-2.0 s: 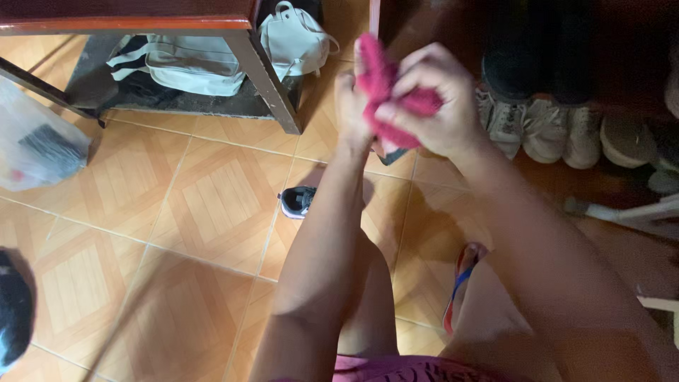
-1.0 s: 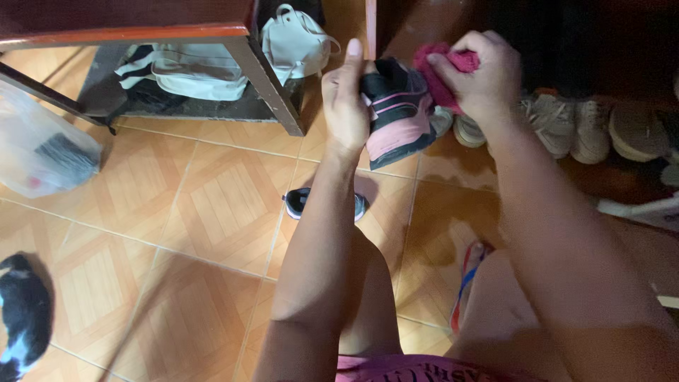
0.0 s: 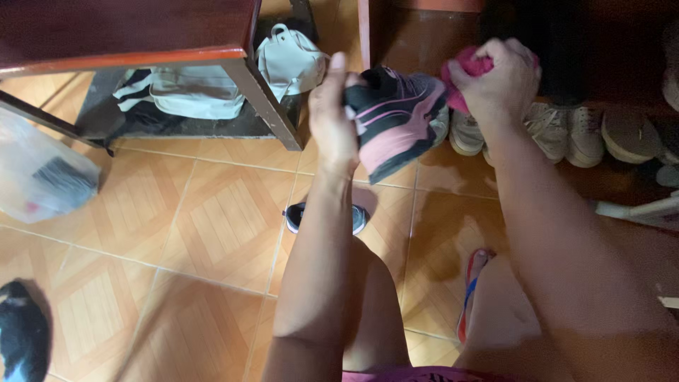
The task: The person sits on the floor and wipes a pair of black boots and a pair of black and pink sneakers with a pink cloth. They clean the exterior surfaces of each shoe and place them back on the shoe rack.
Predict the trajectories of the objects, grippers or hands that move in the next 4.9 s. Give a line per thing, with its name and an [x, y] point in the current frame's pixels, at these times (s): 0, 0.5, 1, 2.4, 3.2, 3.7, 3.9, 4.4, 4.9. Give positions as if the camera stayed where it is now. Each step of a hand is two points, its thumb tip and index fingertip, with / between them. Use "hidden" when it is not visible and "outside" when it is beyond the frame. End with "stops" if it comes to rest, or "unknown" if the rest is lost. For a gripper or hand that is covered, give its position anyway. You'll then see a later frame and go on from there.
black and pink sneaker: [397, 119] [400, 107] [437, 73] [418, 95] [456, 76] [464, 54] [453, 55] [536, 57] [480, 84]
pink cloth: [465, 76] [451, 112] [492, 70] [485, 29] [548, 63] [472, 101] [467, 84] [452, 30] [398, 71]
left hand: [335, 58]/[354, 100] [323, 63]/[325, 97] [334, 62]/[392, 59] [425, 105]/[402, 65] [407, 101]/[409, 83] [398, 94]/[412, 74] [401, 93]/[408, 67] [368, 59]/[416, 41] [396, 60]/[393, 40]
right hand: [453, 67]/[477, 62] [487, 31]/[433, 63] [529, 9]/[484, 14] [472, 38]/[490, 21] [570, 24]/[591, 13] [518, 25]/[482, 27] [554, 31]/[475, 46] [597, 38]/[540, 20] [519, 85]/[439, 45]

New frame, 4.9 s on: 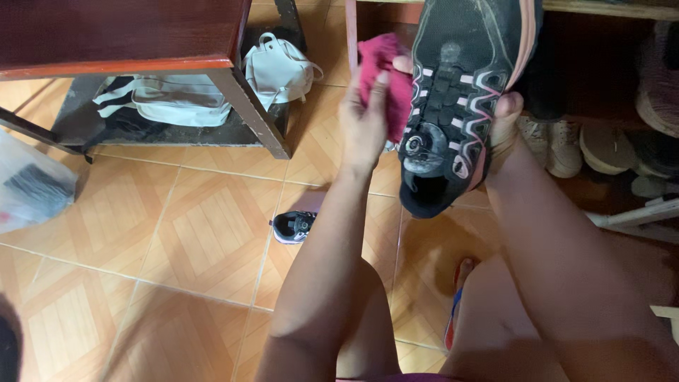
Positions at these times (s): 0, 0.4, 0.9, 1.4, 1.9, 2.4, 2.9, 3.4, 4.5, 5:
black and pink sneaker: [465, 95] [473, 96] [528, 72] [519, 68] [535, 67] [460, 91] [381, 132] [391, 139] [373, 128] [452, 60]
pink cloth: [386, 80] [417, 71] [405, 87] [420, 93] [424, 106] [351, 95] [327, 101] [339, 82] [317, 103] [392, 114]
left hand: [384, 69]/[381, 49] [414, 93]/[403, 56] [405, 103]/[409, 62] [427, 112]/[439, 86] [415, 125]/[431, 94] [320, 62]/[309, 44] [312, 61]/[326, 52] [343, 76]/[333, 55] [298, 67]/[317, 73] [370, 81]/[376, 80]
right hand: [501, 98]/[425, 56] [505, 91]/[463, 37] [597, 61]/[513, 21] [556, 66]/[506, 25] [606, 65]/[526, 14] [471, 97]/[444, 50] [377, 165]/[367, 69] [371, 155]/[389, 74] [389, 170]/[370, 77] [436, 77]/[430, 47]

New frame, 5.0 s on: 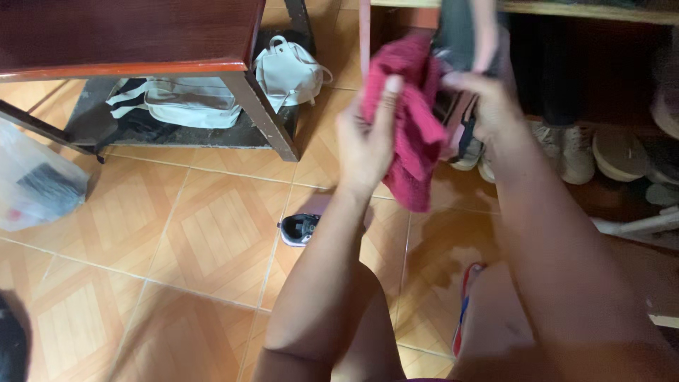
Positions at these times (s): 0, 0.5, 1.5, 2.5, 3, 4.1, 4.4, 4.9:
black and pink sneaker: [467, 64] [483, 78] [438, 131] [447, 105] [461, 94] [482, 95] [471, 103] [468, 104]
pink cloth: [407, 117] [394, 150] [426, 73] [375, 76] [388, 87] [410, 106] [413, 84] [406, 84]
left hand: [386, 84]/[391, 83] [399, 94]/[408, 89] [442, 110]/[447, 74] [372, 70]/[361, 52] [386, 78]/[378, 62] [417, 108]/[415, 90] [422, 111]/[427, 83] [420, 114]/[426, 89]
right hand: [451, 80]/[444, 51] [524, 83]/[464, 37] [482, 62]/[416, 65] [515, 43]/[439, 34] [532, 32]/[453, 29] [554, 33]/[484, 30] [533, 38]/[468, 43] [529, 36]/[467, 47]

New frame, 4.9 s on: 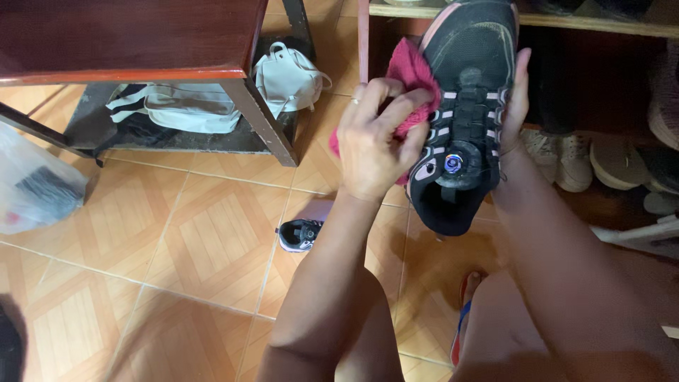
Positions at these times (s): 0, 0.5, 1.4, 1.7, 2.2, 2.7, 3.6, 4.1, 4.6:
black and pink sneaker: [467, 115] [450, 118] [441, 123] [432, 119] [423, 137] [414, 149] [410, 138] [421, 169] [411, 154]
pink cloth: [405, 95] [409, 92] [401, 97] [359, 99] [392, 71] [384, 78] [350, 89] [407, 81] [360, 108]
left hand: [419, 126]/[425, 102] [427, 123]/[431, 87] [418, 127]/[422, 98] [378, 103]/[373, 85] [387, 89]/[388, 63] [379, 96]/[382, 72] [334, 83]/[326, 65] [431, 103]/[414, 60] [350, 73]/[349, 62]
right hand: [529, 49]/[467, 58] [503, 54]/[436, 52] [482, 58]/[421, 54] [479, 56]/[422, 52] [435, 75]/[397, 73] [419, 82]/[388, 85] [416, 99]/[388, 79] [405, 88]/[402, 66] [387, 123]/[386, 84]

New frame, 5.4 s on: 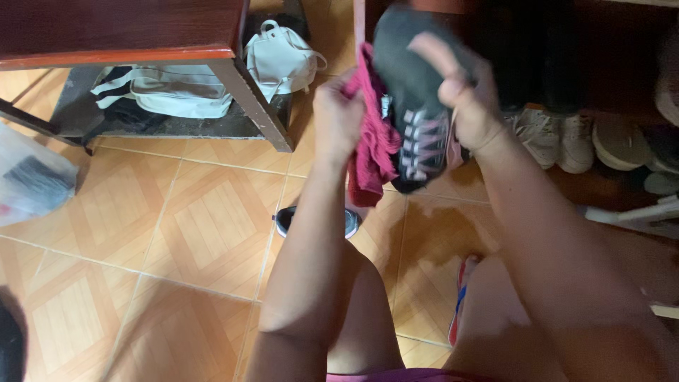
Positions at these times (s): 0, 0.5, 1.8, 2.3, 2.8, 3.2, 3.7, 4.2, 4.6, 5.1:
black and pink sneaker: [424, 101] [523, 70] [390, 108] [414, 146] [415, 123] [423, 155] [417, 144] [407, 122] [419, 128] [412, 139]
pink cloth: [371, 136] [388, 130] [365, 154] [372, 167] [344, 103] [412, 94] [407, 100] [332, 105] [401, 111] [396, 114]
left hand: [374, 81]/[371, 66] [403, 96]/[393, 93] [376, 93]/[366, 95] [397, 130]/[399, 121] [304, 55]/[315, 45] [417, 97]/[416, 74] [413, 99]/[391, 83] [320, 62]/[296, 34] [400, 115]/[418, 91] [401, 117]/[421, 101]
right hand: [442, 88]/[411, 42] [643, 28]/[553, 0] [505, 40]/[510, 16] [406, 149]/[411, 109] [409, 112]/[436, 93] [423, 89]/[424, 81] [415, 93]/[422, 86] [392, 117]/[417, 92] [396, 116]/[415, 83] [394, 122]/[406, 96]

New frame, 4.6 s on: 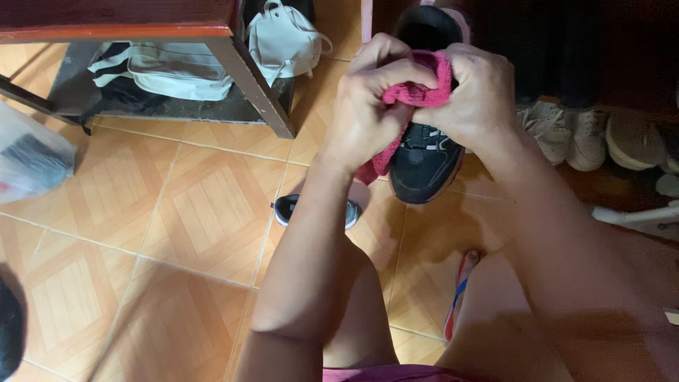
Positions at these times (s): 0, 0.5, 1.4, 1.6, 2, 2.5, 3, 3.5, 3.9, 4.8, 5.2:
black and pink sneaker: [429, 117] [421, 128] [430, 116] [426, 107] [422, 109] [436, 95] [441, 87] [459, 75] [463, 67] [453, 96] [459, 81]
pink cloth: [412, 98] [406, 101] [401, 97] [382, 51] [378, 95] [409, 68] [392, 66] [397, 101] [396, 128] [422, 94] [385, 73]
left hand: [410, 103]/[430, 77] [411, 105]/[433, 87] [390, 84]/[404, 68] [372, 76]/[387, 50] [372, 81]/[383, 62] [405, 88]/[414, 57] [390, 73]/[395, 46] [396, 81]/[403, 55] [401, 98]/[424, 70] [410, 88]/[431, 62] [407, 70]/[380, 35]
right hand: [405, 104]/[426, 69] [403, 110]/[417, 83] [411, 113]/[433, 83] [414, 113]/[443, 88] [410, 114]/[437, 85] [427, 82]/[456, 67] [434, 76]/[454, 53] [457, 61]/[480, 37] [465, 43]/[488, 21] [467, 62]/[476, 39] [467, 44]/[485, 24]

